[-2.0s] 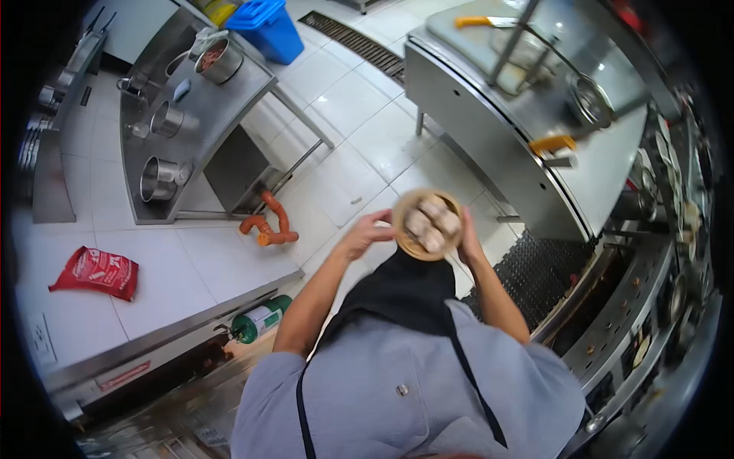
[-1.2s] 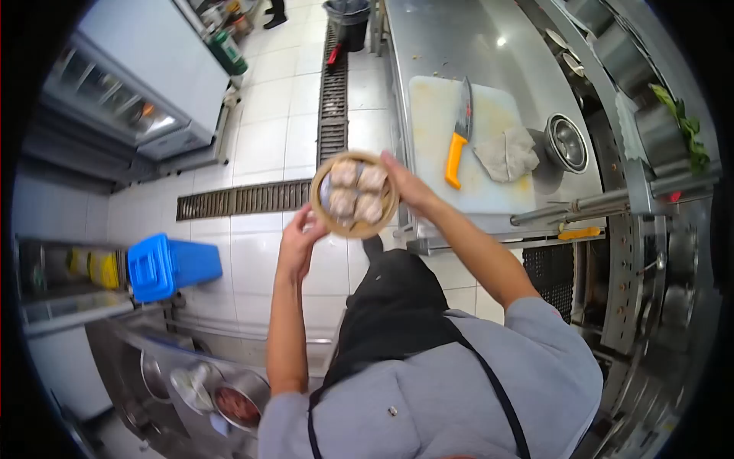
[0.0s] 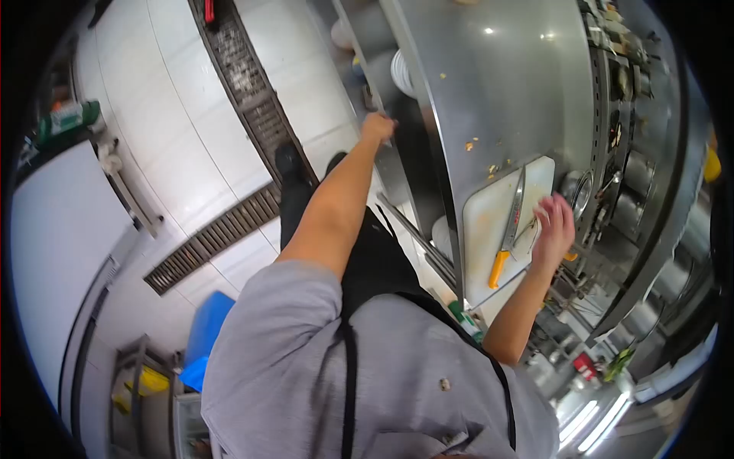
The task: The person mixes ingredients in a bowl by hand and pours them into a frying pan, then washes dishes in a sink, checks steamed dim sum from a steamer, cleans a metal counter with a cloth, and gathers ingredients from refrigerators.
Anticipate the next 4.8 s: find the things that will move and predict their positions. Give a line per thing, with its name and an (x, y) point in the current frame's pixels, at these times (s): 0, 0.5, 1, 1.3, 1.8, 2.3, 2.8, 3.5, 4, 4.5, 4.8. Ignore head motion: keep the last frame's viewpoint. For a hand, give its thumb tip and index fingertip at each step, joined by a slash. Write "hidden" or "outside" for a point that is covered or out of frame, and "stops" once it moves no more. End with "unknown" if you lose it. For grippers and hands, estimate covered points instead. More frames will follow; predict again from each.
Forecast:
bamboo steamer basket with dumplings: hidden hidden hidden outside outside outside (110, 23) hidden hidden hidden hidden
small white plate: hidden hidden hidden hidden (327, 71) outside hidden hidden hidden hidden hidden
left hand: (393, 118)/(390, 125) (357, 206)/(351, 199) (469, 122)/(461, 115) (459, 138)/(451, 129) (293, 68)/(286, 57) outside unknown
right hand: (559, 205)/(556, 197) (538, 182)/(547, 172) (544, 231)/(546, 222) (554, 229)/(556, 222) outside outside unknown

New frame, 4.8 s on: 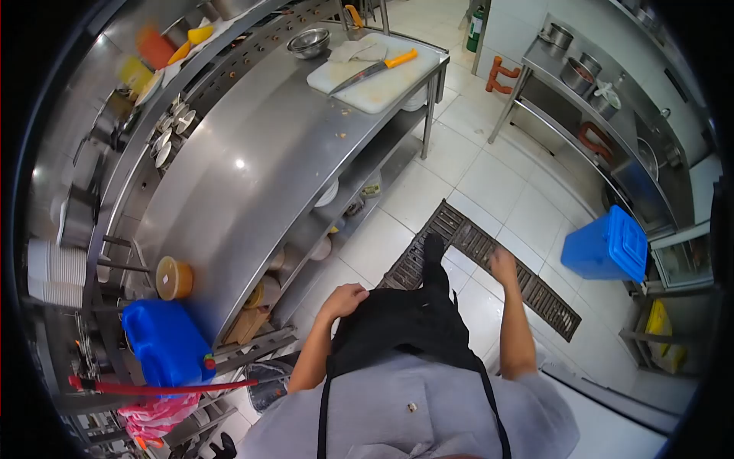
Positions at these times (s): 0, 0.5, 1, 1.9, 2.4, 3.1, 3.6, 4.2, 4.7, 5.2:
knife with orange handle: (376, 69) (374, 74) (458, 110) (520, 194) (529, 181) (503, 178) (507, 213) (515, 181) (542, 167) (479, 85)
off-white wiping cloth: (358, 52) (358, 52) (358, 52) (412, 56) (460, 79) (347, 127) (299, 162) (367, 102) (381, 47) (348, 83)
left hand: (364, 293)/(362, 292) (334, 143)/(338, 148) (326, 58)/(326, 63) (409, 50)/(415, 44) (455, 68)/(460, 61) (358, 122)/(356, 111) (314, 166)/(312, 156) (367, 101)/(368, 98) (389, 46)/(389, 47) (339, 73)/(339, 71)
right hand: (489, 256)/(494, 252) (399, 64)/(390, 58) (473, 112)/(472, 123) (529, 208)/(525, 217) (536, 194)/(533, 205) (513, 186)/(510, 197) (513, 226)/(507, 236) (520, 189)/(515, 197) (547, 174)/(542, 181) (482, 86)/(480, 79)

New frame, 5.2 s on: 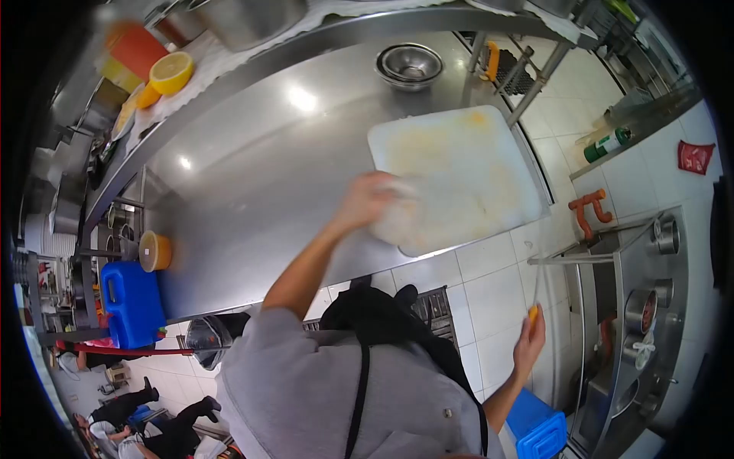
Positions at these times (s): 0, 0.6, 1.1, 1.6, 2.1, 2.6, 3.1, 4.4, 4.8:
knife with orange handle: (536, 301) (483, 170) (481, 168) (479, 174) (480, 173) (480, 173) (480, 173) hidden hidden
off-white wiping cloth: (396, 207) (321, 98) (294, 70) (346, 190) (215, 270) (382, 225) hidden hidden hidden
left hand: (390, 194)/(394, 183) (329, 98)/(322, 89) (305, 79)/(304, 68) (341, 211)/(349, 189) (226, 268)/(214, 265) (388, 223)/(377, 223) (590, 123)/(586, 121) (582, 55)/(580, 57) (596, 38)/(595, 39)
right hand: (530, 318)/(539, 305) (484, 203)/(488, 181) (482, 200)/(486, 176) (476, 191)/(492, 175) (581, 299)/(587, 288) (596, 195)/(598, 186) (590, 195)/(588, 197) (639, 44)/(639, 45) unknown

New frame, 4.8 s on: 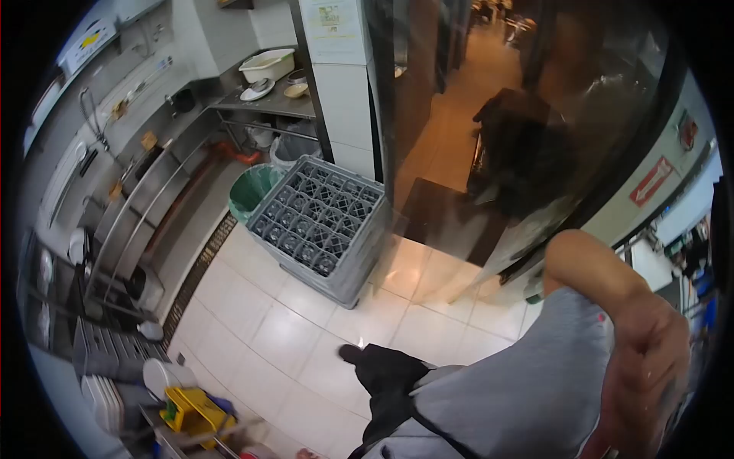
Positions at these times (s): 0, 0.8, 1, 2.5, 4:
large white plate: hidden (60, 258) (60, 258) (85, 292) outside
left hand: (288, 431)/(285, 430) (195, 389)/(201, 390) (156, 371)/(161, 373) (175, 295)/(181, 289) outside

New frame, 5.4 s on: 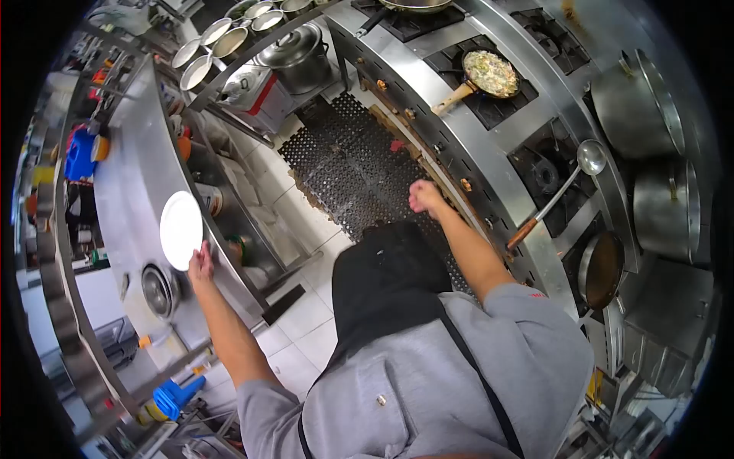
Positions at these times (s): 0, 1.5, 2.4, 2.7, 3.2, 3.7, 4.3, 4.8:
left hand: (192, 249)/(199, 244) (215, 135)/(217, 144) (263, 106)/(262, 115) (263, 117)/(262, 122) (274, 122)/(271, 130) (281, 118)/(276, 129) (278, 124)/(272, 133) (270, 135)/(267, 144)
right hand: (412, 189)/(410, 190) (402, 106)/(407, 116) (435, 99)/(440, 104) (456, 118)/(469, 124) (487, 130)/(501, 130) (437, 96)/(445, 103) (483, 131)/(499, 132) (431, 92)/(438, 98)

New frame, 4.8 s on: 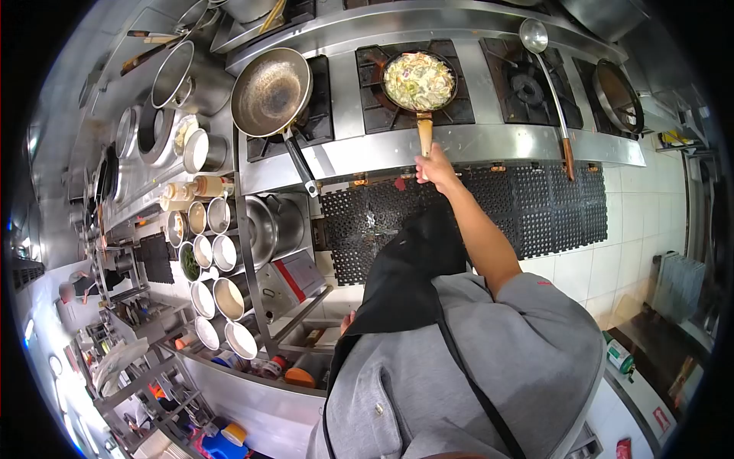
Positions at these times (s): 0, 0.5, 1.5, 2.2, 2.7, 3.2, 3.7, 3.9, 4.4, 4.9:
left hand: (350, 309)/(354, 314) (347, 310)/(351, 314) (353, 318)/(359, 321) (359, 320)/(365, 323) (401, 323)/(408, 323) (507, 324)/(508, 326) (556, 316)/(544, 318) (577, 312)/(568, 309) (551, 358)/(547, 361) (580, 328)/(575, 330)
right hand: (417, 158)/(424, 153) (473, 140)/(482, 119) (468, 143)/(477, 114) (432, 148)/(437, 138) (463, 136)/(465, 117) (500, 263)/(482, 261) (491, 267)/(482, 264) (522, 290)/(516, 288) (516, 347)/(514, 343) outside

